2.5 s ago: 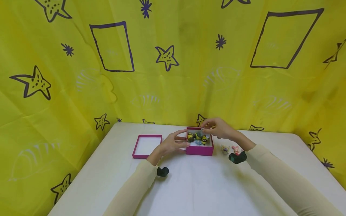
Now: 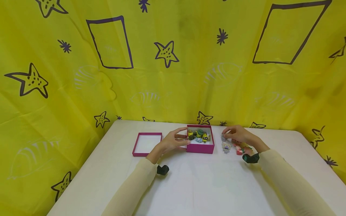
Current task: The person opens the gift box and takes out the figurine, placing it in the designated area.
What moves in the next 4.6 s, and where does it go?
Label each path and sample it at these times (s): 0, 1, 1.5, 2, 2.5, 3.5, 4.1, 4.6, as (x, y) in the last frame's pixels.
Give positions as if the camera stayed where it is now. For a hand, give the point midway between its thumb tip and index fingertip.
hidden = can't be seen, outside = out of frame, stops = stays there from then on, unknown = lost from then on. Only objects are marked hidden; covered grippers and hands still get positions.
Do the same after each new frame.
right hand: (226, 136) (227, 135) (225, 132) (218, 128) (209, 129) (199, 139) (200, 141) (199, 143)

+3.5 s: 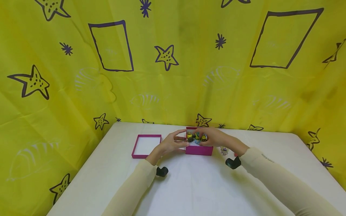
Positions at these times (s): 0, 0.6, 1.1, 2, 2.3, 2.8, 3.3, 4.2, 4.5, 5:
small light blue figurine: (197, 142) (197, 142) (197, 142) (197, 142) (197, 142) (197, 143) (198, 140) (199, 135) (201, 133) (211, 130)
right hand: (198, 141) (199, 142) (198, 144) (199, 145) (199, 145) (199, 145) (199, 142) (200, 136) (203, 135) (212, 132)

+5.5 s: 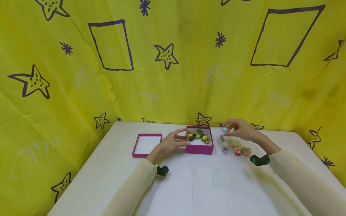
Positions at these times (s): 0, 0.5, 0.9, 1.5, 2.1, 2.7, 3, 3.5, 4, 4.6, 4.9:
small light blue figurine: (224, 130) (231, 132) (231, 133) (229, 136) (228, 138) stops
right hand: (226, 132) (232, 134) (233, 135) (230, 137) (229, 139) (229, 140) (229, 139) (229, 140) (231, 139) (230, 137) (228, 135)

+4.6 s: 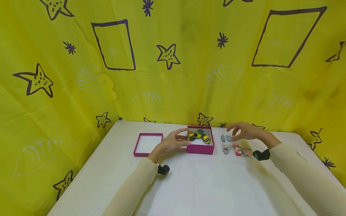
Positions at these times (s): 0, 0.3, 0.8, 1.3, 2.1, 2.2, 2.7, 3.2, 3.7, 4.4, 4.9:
right hand: (231, 137) (228, 135) (221, 131) (213, 131) (206, 136) (206, 138) (205, 142) stops

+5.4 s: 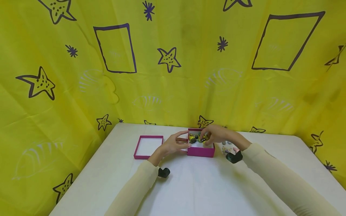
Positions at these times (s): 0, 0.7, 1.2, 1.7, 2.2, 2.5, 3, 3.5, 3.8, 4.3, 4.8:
yellow and brown minion figurine with goggles: (205, 138) (206, 137) (211, 142) (219, 149) (224, 159) (225, 163) (225, 167) (225, 167) (224, 167) (225, 167) (228, 167)
right hand: (205, 143) (207, 140) (212, 146) (221, 153) (226, 162) (227, 166) (226, 171) (226, 172) (226, 172) (227, 172) (230, 166)

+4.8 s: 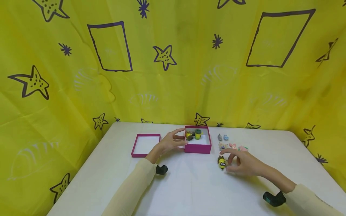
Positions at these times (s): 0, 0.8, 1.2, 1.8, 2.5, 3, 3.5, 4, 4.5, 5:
right hand: (226, 162) (227, 151) (224, 147) (211, 136) (202, 132) (200, 134) (199, 136) (200, 137) (201, 140) (201, 141)

